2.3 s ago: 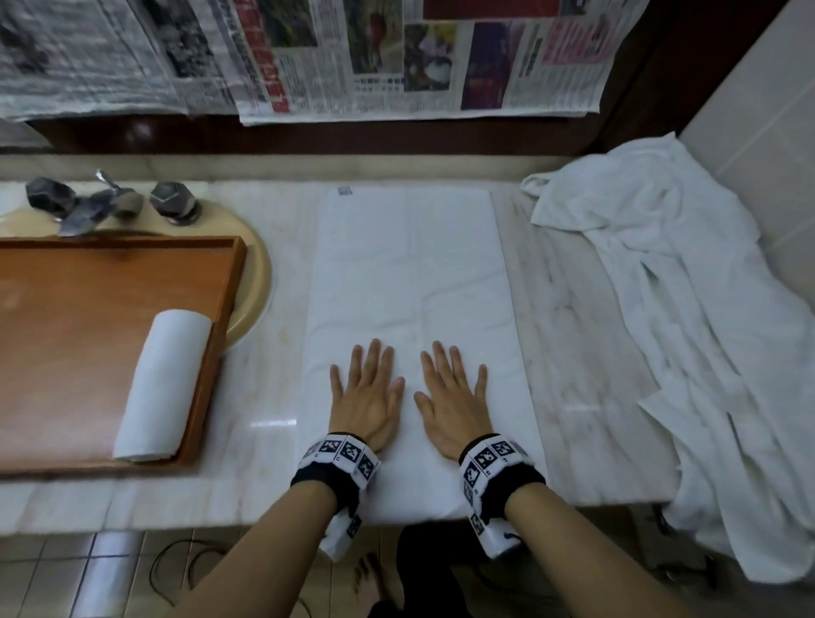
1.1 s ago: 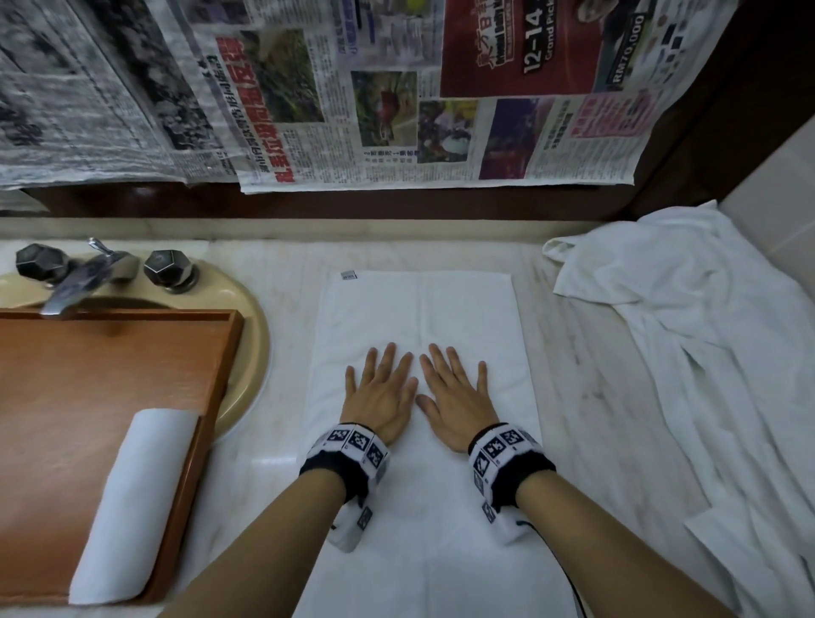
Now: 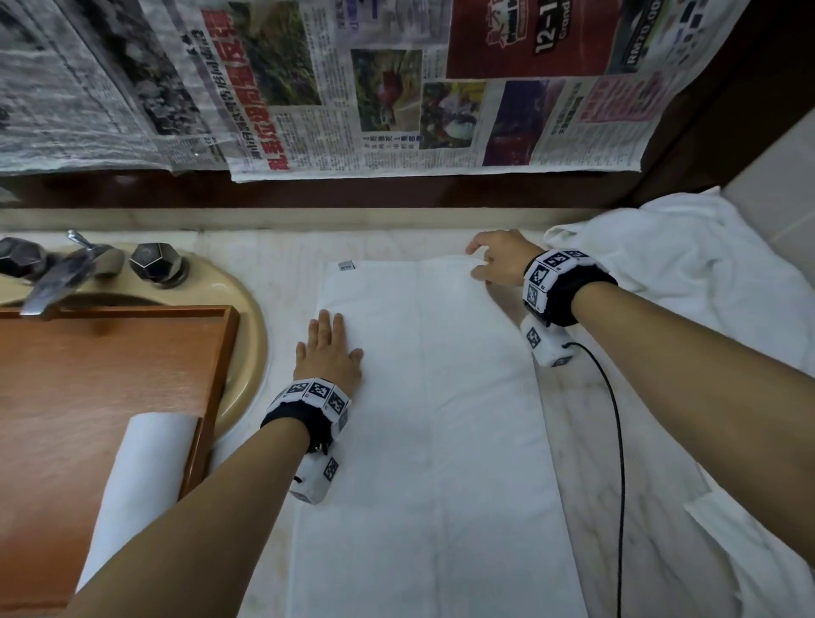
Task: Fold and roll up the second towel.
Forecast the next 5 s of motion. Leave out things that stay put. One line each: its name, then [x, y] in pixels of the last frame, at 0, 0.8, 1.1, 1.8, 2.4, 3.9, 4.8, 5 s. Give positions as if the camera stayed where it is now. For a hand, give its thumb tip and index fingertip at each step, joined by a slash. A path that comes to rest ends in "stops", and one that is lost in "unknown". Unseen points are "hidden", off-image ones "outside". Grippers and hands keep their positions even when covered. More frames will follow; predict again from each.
white hand towel: [430, 427] [400, 429] [380, 421] [365, 415] [364, 412] [365, 427] [359, 475] [355, 485]
left hand: [354, 349]/[333, 315] [441, 357]/[432, 374] [377, 335]/[386, 358] [315, 346]/[314, 363] [304, 342]/[303, 352] [314, 340]/[300, 342] [329, 561]/[348, 546] [359, 613]/[376, 597]
right hand: [478, 270]/[472, 261] [418, 244]/[419, 250] [387, 238]/[390, 240] [350, 265]/[340, 265] [344, 258]/[341, 257] [387, 376]/[390, 332] [400, 519]/[398, 447] [400, 529]/[401, 455]

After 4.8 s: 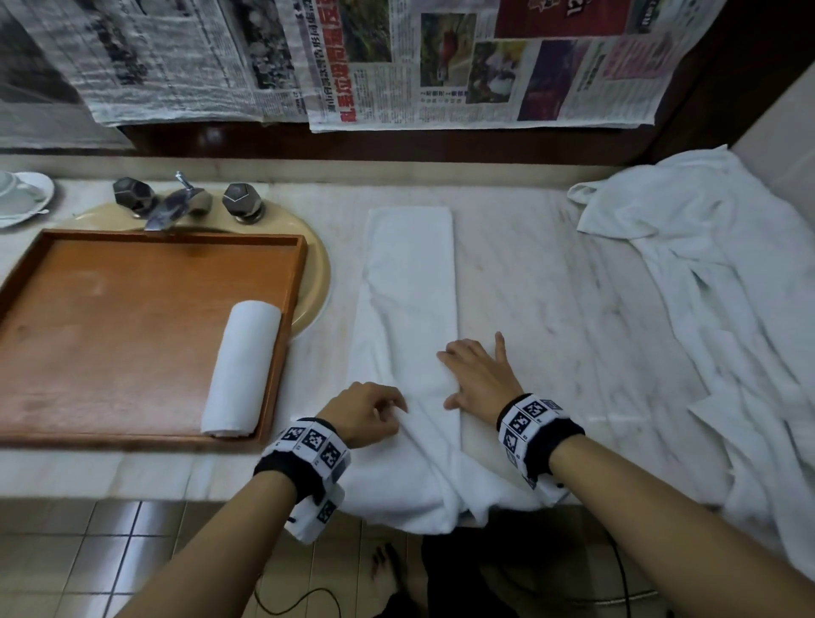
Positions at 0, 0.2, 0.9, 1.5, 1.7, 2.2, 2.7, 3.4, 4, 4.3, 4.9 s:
white hand towel: [410, 363] [408, 368] [407, 374] [403, 375] [404, 370] [404, 370] [410, 361] [404, 351] [407, 345] stops
left hand: [388, 420]/[402, 413] [412, 456]/[425, 448] [383, 502]/[391, 508] [361, 491]/[339, 472] [358, 465]/[347, 477] [355, 464]/[347, 471] [353, 440]/[348, 448] [349, 440]/[346, 449] [347, 408]/[350, 411] [398, 346]/[381, 316] [398, 276]/[375, 260]
right hand: [442, 402]/[441, 349] [442, 409]/[443, 355] [449, 430]/[451, 373] [453, 433]/[456, 374] [458, 431]/[472, 417] [449, 454]/[468, 456] [365, 393]/[354, 398] [373, 367]/[352, 374] [359, 352]/[346, 348] [417, 347]/[428, 313] [421, 318]/[435, 279]

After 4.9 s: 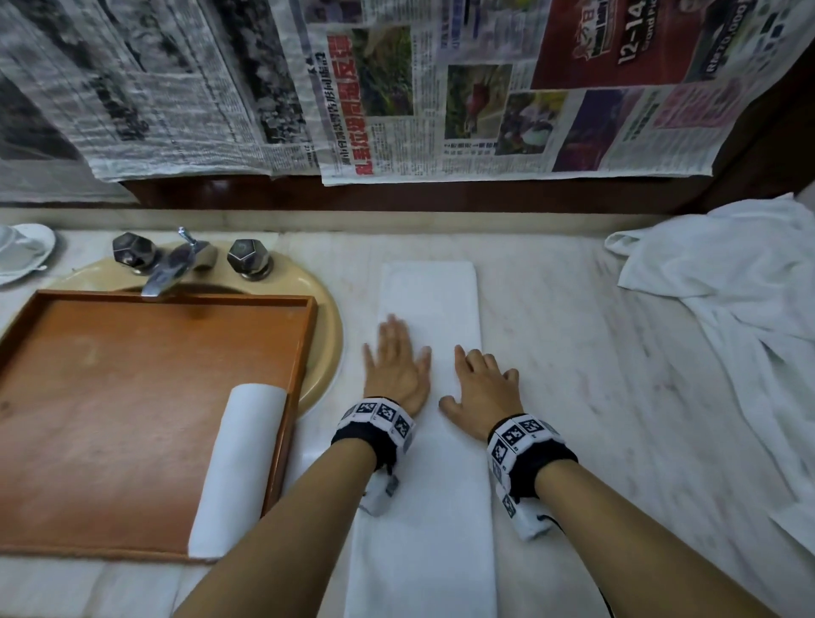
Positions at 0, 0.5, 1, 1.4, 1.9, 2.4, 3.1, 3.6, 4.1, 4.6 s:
white hand towel: [428, 420] [434, 408] [440, 378] [440, 394] [440, 422] [441, 428] [441, 424] [440, 392] [440, 405] [439, 409]
left hand: [419, 347]/[392, 324] [421, 368]/[409, 335] [421, 305]/[417, 275] [435, 339]/[435, 304] [400, 428]/[394, 388] [361, 465]/[347, 423] [411, 478]/[403, 429] [428, 461]/[426, 411] [420, 533]/[416, 476] [347, 546]/[353, 546]
right hand: [445, 394]/[460, 346] [458, 386]/[474, 347] [473, 310]/[472, 280] [455, 354]/[453, 317] [483, 436]/[495, 392] [502, 477]/[523, 433] [473, 496]/[483, 443] [444, 483]/[452, 428] [460, 524]/[477, 466] [437, 585]/[444, 572]

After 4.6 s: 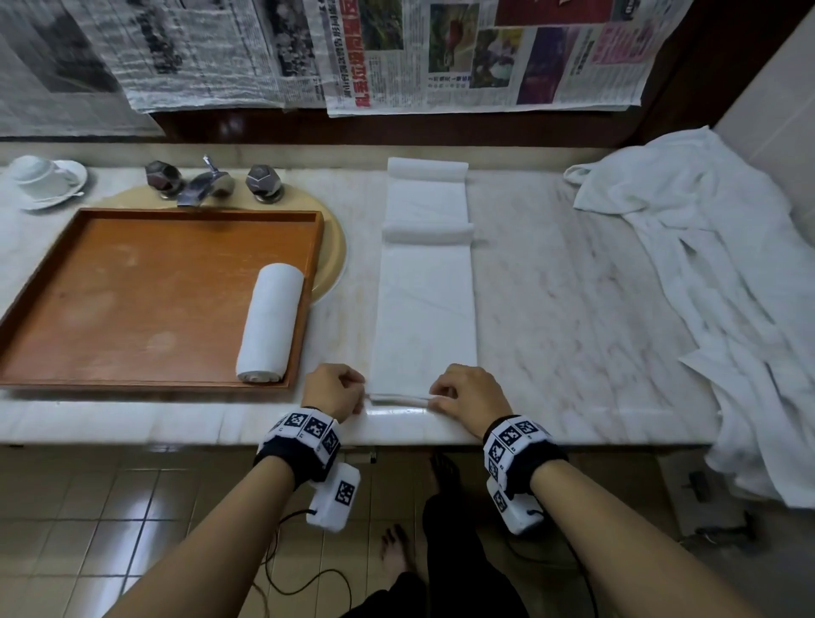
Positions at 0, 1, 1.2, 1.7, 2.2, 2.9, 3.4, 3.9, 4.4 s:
left hand: [355, 388]/[361, 388] [373, 397]/[372, 398] [364, 390]/[368, 391] [391, 362]/[362, 339] [437, 309]/[421, 286] [419, 283]/[403, 261] [413, 362]/[410, 332] [399, 373]/[401, 361] [394, 401]/[392, 396]
right hand: [427, 404]/[432, 399] [452, 407]/[445, 407] [454, 410]/[446, 409] [463, 373]/[482, 340] [445, 332]/[454, 302] [451, 326]/[459, 295] [446, 368]/[458, 333] [458, 380]/[459, 367] [478, 400]/[473, 398]

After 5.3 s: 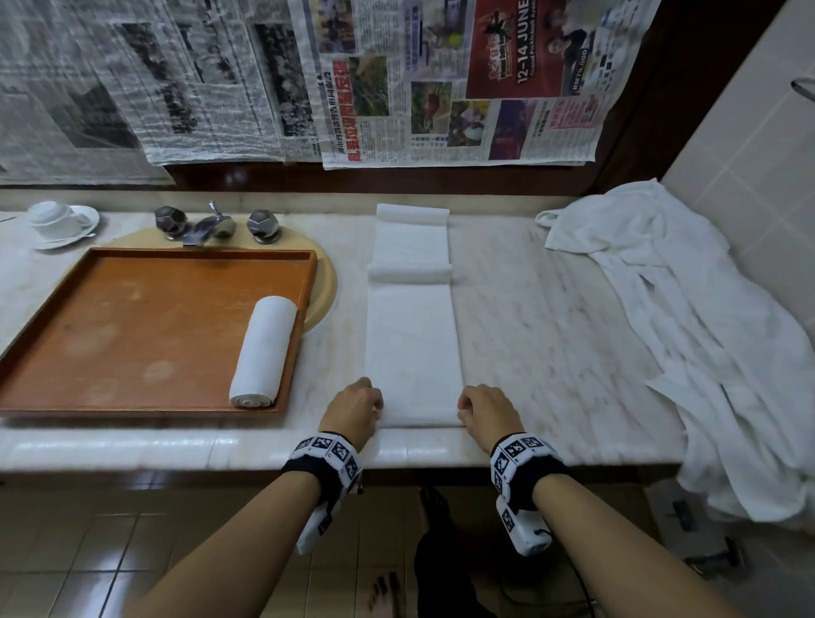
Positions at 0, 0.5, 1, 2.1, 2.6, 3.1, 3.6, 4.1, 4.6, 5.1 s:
left hand: [374, 408]/[378, 409] [385, 418]/[387, 410] [378, 415]/[381, 409] [385, 404]/[385, 396] [374, 396]/[384, 394] [393, 413]/[389, 397] [390, 401]/[392, 388] [386, 391]/[392, 393] [395, 398]/[392, 389] [394, 391]/[396, 389]
right hand: [467, 408]/[461, 410] [451, 420]/[452, 417] [454, 408]/[448, 404] [446, 406]/[442, 403] [450, 405]/[447, 405] [435, 414]/[438, 404] [443, 403]/[438, 395] [447, 395]/[435, 395] [444, 400]/[434, 392] [448, 395]/[442, 391]

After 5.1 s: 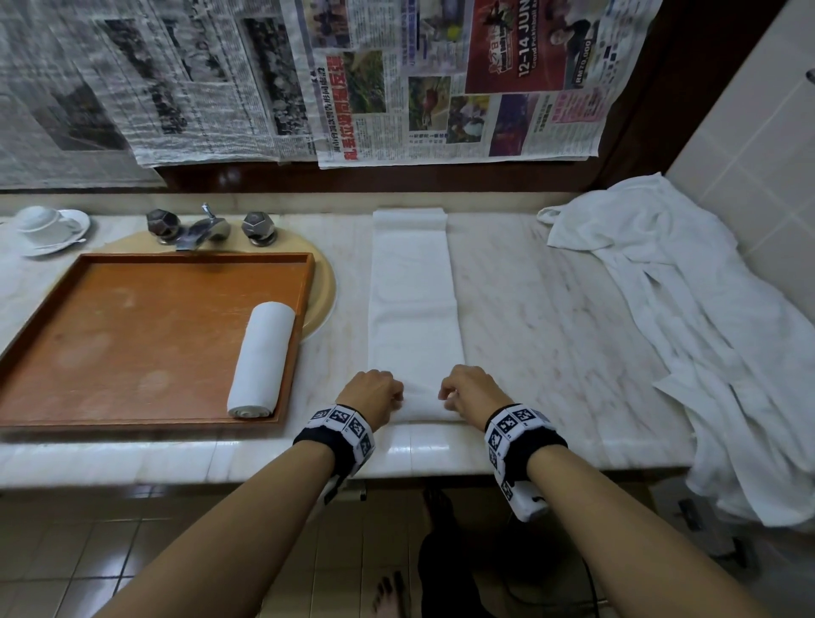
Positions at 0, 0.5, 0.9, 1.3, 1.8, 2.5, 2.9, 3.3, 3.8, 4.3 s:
left hand: [397, 398]/[398, 395] [406, 416]/[402, 406] [401, 412]/[396, 413] [394, 434]/[402, 426] [407, 411]/[413, 402] [394, 403]/[410, 392] [391, 427]/[408, 406] [397, 412]/[413, 389] [399, 398]/[416, 378] [397, 399]/[417, 378]
right hand: [451, 401]/[445, 397] [447, 432]/[442, 422] [440, 409]/[429, 402] [426, 402]/[423, 405] [433, 409]/[416, 393] [436, 419]/[421, 387] [435, 418]/[422, 394] [439, 403]/[420, 385] [444, 409]/[422, 380] [444, 403]/[424, 377]

